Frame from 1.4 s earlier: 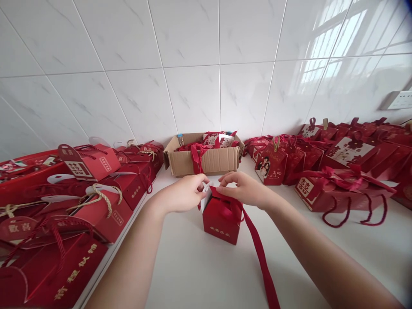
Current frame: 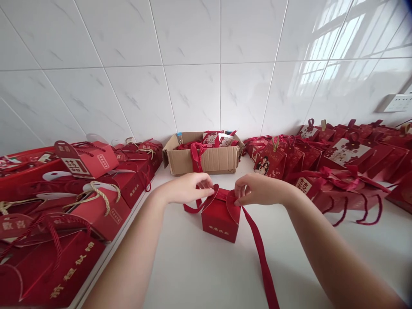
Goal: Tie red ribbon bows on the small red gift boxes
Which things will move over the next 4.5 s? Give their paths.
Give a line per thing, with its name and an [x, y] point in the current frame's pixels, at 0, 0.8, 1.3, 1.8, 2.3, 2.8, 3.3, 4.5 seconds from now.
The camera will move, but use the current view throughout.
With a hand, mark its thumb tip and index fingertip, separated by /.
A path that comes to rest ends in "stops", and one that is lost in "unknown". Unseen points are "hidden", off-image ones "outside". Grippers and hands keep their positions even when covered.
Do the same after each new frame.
small red gift box with gold lettering: [221, 216] [222, 216] [222, 216] [220, 219] [221, 220] [223, 221] [223, 233] [222, 233]
red satin ribbon: [225, 197] [223, 195] [223, 195] [219, 196] [219, 196] [222, 196] [221, 207] [227, 169]
left hand: [212, 189]/[210, 189] [205, 192]/[194, 199] [204, 166]/[201, 177] [188, 151]/[199, 159] [166, 132]/[200, 148] [192, 154]/[204, 141] [195, 157]/[208, 141] [229, 166]/[225, 159]
right hand: [237, 203]/[241, 201] [239, 196]/[257, 199] [256, 161]/[259, 177] [259, 159]/[251, 149] [254, 153]/[255, 143] [260, 151]/[261, 135] [256, 154]/[259, 142] [234, 177]/[227, 167]

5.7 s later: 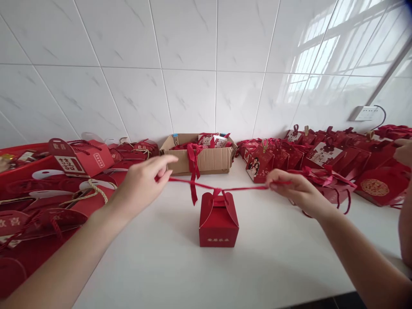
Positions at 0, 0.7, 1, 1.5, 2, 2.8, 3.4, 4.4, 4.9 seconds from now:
small red gift box with gold lettering: [218, 222] [213, 223] [212, 223] [214, 220] [215, 220] [216, 221] [216, 222] [226, 230] [226, 230]
red satin ribbon: [218, 190] [213, 201] [212, 201] [215, 206] [215, 205] [216, 204] [215, 207] [229, 203] [228, 205]
left hand: [172, 175]/[179, 165] [208, 204]/[203, 198] [208, 206]/[201, 197] [210, 203]/[199, 198] [211, 205]/[196, 211] [209, 204]/[194, 216] [208, 210]/[188, 212] [226, 190]/[223, 190] [216, 190]/[211, 193]
right hand: [270, 187]/[266, 190] [219, 220]/[210, 194] [217, 215]/[211, 196] [226, 207]/[233, 204] [227, 208]/[236, 212] [228, 203]/[242, 209] [230, 207]/[248, 210] [240, 201]/[230, 196] [234, 203]/[231, 208]

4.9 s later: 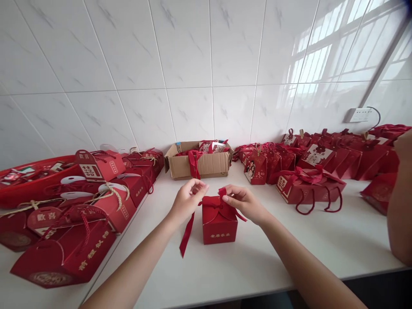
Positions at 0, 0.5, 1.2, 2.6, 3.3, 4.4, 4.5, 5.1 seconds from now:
small red gift box with gold lettering: [220, 222] [220, 222] [220, 226] [220, 229] [219, 225] [213, 233] stops
red satin ribbon: [220, 199] [221, 200] [217, 201] [218, 201] [216, 203] [208, 216] [207, 216] [210, 213]
left hand: [210, 187]/[207, 191] [207, 204]/[202, 210] [205, 207]/[202, 210] [218, 205]/[214, 202] [212, 204]/[213, 206] [208, 208]/[208, 212] stops
right hand: [224, 196]/[224, 202] [226, 196]/[223, 202] [219, 199]/[220, 206] [217, 198]/[225, 197] [218, 205]/[216, 208] [224, 209]/[224, 201] [226, 214]/[225, 206] [219, 199]/[224, 206]

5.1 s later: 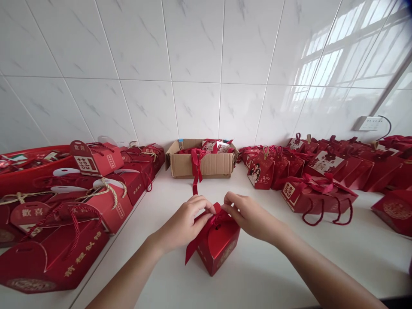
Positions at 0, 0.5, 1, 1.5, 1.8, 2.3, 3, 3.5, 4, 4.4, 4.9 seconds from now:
red satin ribbon: [215, 219] [215, 219] [210, 220] [206, 228] [207, 228] [207, 230] [210, 232] [209, 230] [213, 224] [218, 224] [220, 218]
left hand: [210, 213]/[214, 217] [210, 216]/[216, 215] [209, 213]/[212, 198] [208, 209]/[212, 201] [211, 212]/[213, 217] [214, 218]/[210, 224] [214, 225]/[206, 226] [213, 213]/[208, 225] [221, 216]/[211, 223] [224, 218]/[220, 221] [222, 214]/[215, 222]
right hand: [225, 204]/[230, 212] [228, 208]/[234, 217] [225, 218]/[208, 221] [223, 226]/[209, 232] [225, 221]/[208, 231] [226, 219]/[212, 232] [227, 218]/[215, 235] [225, 221]/[213, 235] [226, 220]/[216, 235] [230, 211]/[227, 223] [232, 207]/[237, 205]

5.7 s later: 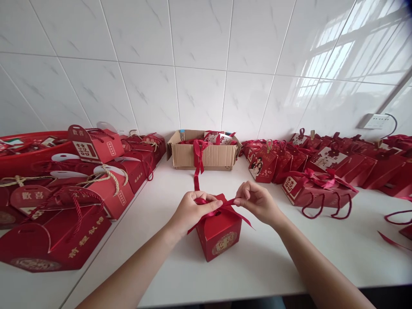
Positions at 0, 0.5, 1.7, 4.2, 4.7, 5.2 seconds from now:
small red gift box with gold lettering: [219, 231] [218, 230] [216, 226] [316, 189] stops
red satin ribbon: [222, 207] [224, 209] [217, 207] hidden [327, 176] [327, 176]
gift box with cartoon wedding couple: hidden hidden hidden hidden [206, 174] [220, 182]
left hand: [223, 201]/[211, 211] [226, 208]/[219, 212] [206, 183]/[207, 191] unknown
right hand: [236, 201]/[250, 200] [234, 204]/[246, 215] [237, 237]/[222, 188] [227, 193]/[227, 183] [222, 175]/[232, 138] [227, 169]/[225, 171]

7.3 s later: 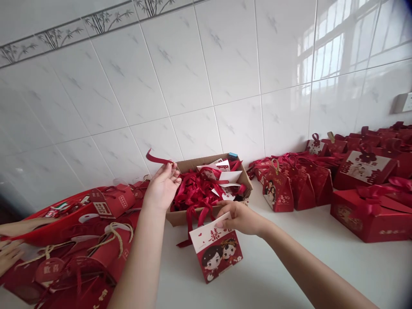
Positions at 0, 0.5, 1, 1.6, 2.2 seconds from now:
gift box with cartoon wedding couple: [217, 248] [220, 221] stops
short red strap with gold stud: [160, 160] [148, 182] [196, 198] [194, 240] [220, 254]
left hand: [172, 164]/[177, 165] [178, 188]/[179, 184] [216, 200]/[218, 200] [217, 214]/[225, 222] [209, 211]/[225, 210]
right hand: [215, 227]/[218, 229] [229, 192]/[225, 186] [221, 204]/[217, 197] [221, 207]/[220, 201] [231, 210]/[226, 185]

